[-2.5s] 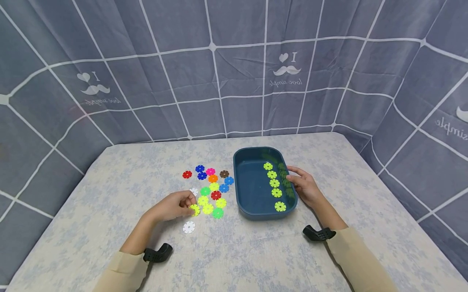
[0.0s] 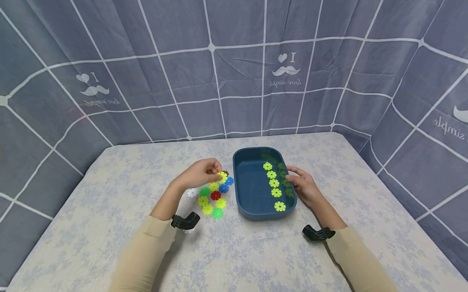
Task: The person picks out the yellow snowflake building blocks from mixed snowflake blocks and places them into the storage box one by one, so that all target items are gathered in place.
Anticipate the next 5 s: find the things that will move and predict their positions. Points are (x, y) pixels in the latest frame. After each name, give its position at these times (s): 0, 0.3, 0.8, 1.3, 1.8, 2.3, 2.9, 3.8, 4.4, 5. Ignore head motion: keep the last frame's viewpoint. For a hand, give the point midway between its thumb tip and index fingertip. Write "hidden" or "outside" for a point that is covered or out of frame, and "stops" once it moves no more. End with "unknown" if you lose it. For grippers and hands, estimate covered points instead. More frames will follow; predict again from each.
yellow snowflake block: (222, 177) (233, 171) (244, 167) (252, 162) (259, 160) (260, 162) (257, 167) stops
left hand: (219, 176) (229, 170) (240, 165) (246, 160) (253, 159) (255, 160) (252, 164) (254, 164) (252, 165) (249, 159)

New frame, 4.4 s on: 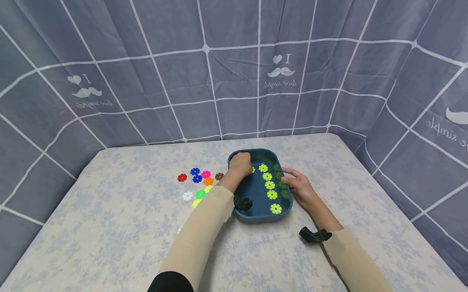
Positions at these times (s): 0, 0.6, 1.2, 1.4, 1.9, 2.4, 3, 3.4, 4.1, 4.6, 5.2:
left hand: (248, 167) (245, 161) (227, 162) (224, 166) (211, 177) (202, 189) (196, 200) (195, 202) (196, 204) (195, 203) (193, 201)

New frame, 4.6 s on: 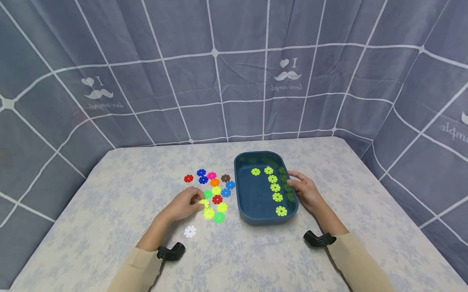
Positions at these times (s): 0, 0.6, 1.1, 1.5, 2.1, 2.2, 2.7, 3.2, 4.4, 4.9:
yellow snowflake block: (204, 203) (202, 201) (202, 196) (207, 184) (229, 173) (233, 172) (244, 170) (253, 170) (268, 169) (267, 177)
left hand: (200, 204) (199, 202) (198, 196) (203, 182) (226, 172) (229, 171) (241, 169) (251, 169) (266, 168) (265, 175)

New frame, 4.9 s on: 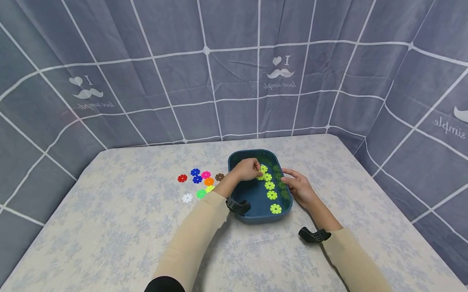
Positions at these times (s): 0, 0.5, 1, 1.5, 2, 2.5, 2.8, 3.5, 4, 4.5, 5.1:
left hand: (259, 173) (257, 176) (255, 177) (254, 177) (253, 176) (254, 169) (251, 167) (232, 168) (222, 174) (211, 184) (201, 197)

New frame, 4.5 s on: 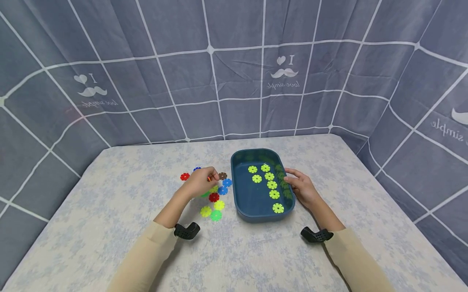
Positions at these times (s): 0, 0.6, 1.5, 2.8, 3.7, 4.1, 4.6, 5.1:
yellow snowflake block: (206, 212) (206, 212) (206, 210) (205, 211) (208, 196) (214, 191) (226, 185) (238, 182)
left hand: (214, 183) (204, 196) (205, 212) (204, 210) (206, 196) (214, 191) (225, 185) (238, 181)

